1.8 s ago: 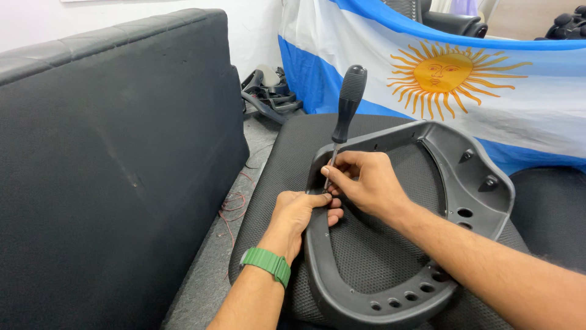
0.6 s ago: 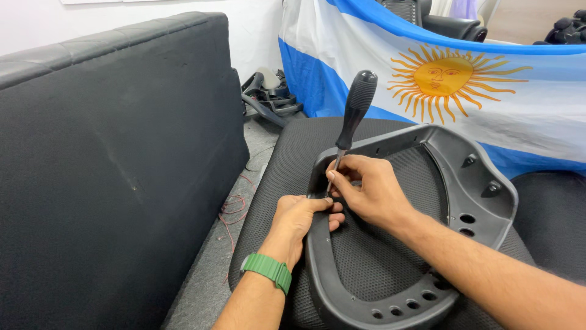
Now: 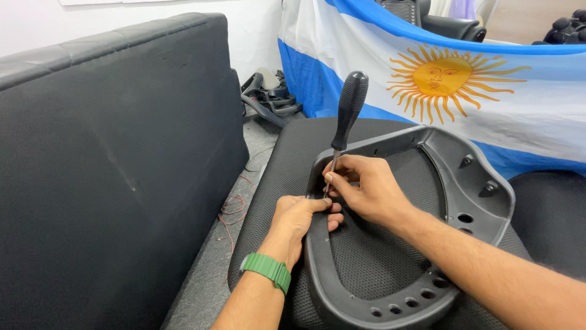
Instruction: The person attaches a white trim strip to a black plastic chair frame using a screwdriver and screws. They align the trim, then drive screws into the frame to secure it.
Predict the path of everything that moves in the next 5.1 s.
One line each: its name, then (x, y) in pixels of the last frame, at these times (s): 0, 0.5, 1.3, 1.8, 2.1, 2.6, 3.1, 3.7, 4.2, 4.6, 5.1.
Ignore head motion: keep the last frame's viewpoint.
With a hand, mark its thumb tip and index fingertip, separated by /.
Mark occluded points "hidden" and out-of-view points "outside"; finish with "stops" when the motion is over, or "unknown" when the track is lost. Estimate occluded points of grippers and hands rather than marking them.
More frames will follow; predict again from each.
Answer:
black-handled screwdriver: (345, 126) (342, 125) (343, 123) (345, 124) (354, 126) (364, 125) (368, 125) (368, 125) (367, 125) (366, 126) (356, 125)

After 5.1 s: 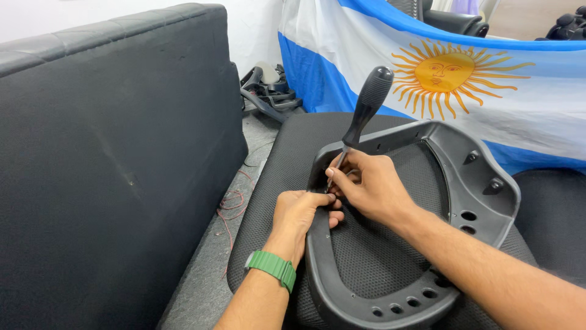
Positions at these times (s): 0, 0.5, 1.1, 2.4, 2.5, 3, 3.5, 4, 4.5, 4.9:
black-handled screwdriver: (360, 121) (349, 123) (335, 122) (348, 130) (345, 130) (352, 123) (354, 120) (341, 119) (330, 127) (342, 121)
right hand: (331, 172)/(335, 172) (325, 175)/(335, 175) (319, 176)/(327, 174) (324, 173)/(327, 176) (323, 173)/(329, 177) (322, 172)/(334, 179) (329, 169)/(334, 177) (326, 171)/(330, 179) (325, 179)/(328, 176) (327, 170)/(331, 169)

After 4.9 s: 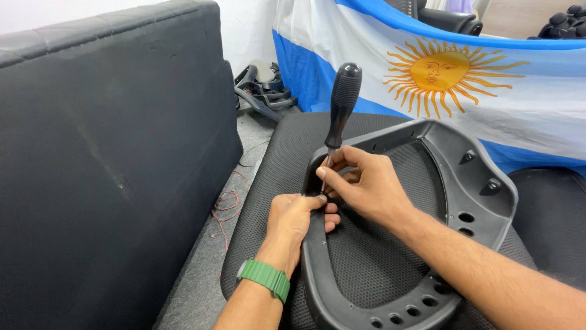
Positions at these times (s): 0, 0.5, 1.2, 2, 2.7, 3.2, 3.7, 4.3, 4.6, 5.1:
black-handled screwdriver: (338, 122) (342, 123) (348, 122) (344, 122) (342, 124) (348, 124) (347, 125) (334, 124) (353, 127) (347, 129)
right hand: (322, 172)/(326, 171) (327, 166)/(329, 167) (329, 164)/(328, 158) (325, 169)/(330, 164) (323, 169)/(329, 166) (327, 170)/(333, 173) (331, 168)/(326, 169) (319, 171)/(328, 174) (330, 168)/(326, 164) (325, 172)/(322, 171)

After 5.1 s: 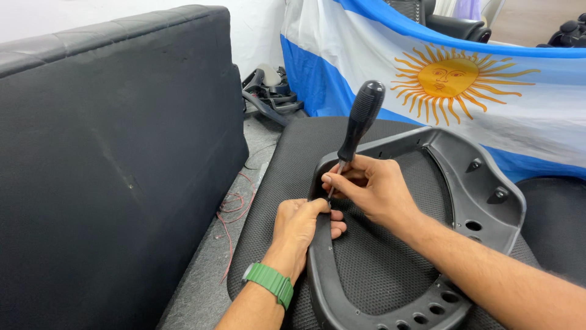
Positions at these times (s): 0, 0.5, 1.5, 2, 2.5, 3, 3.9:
black-handled screwdriver: (354, 134) (356, 131) (354, 134) (368, 138) (355, 133) (339, 130) (345, 130)

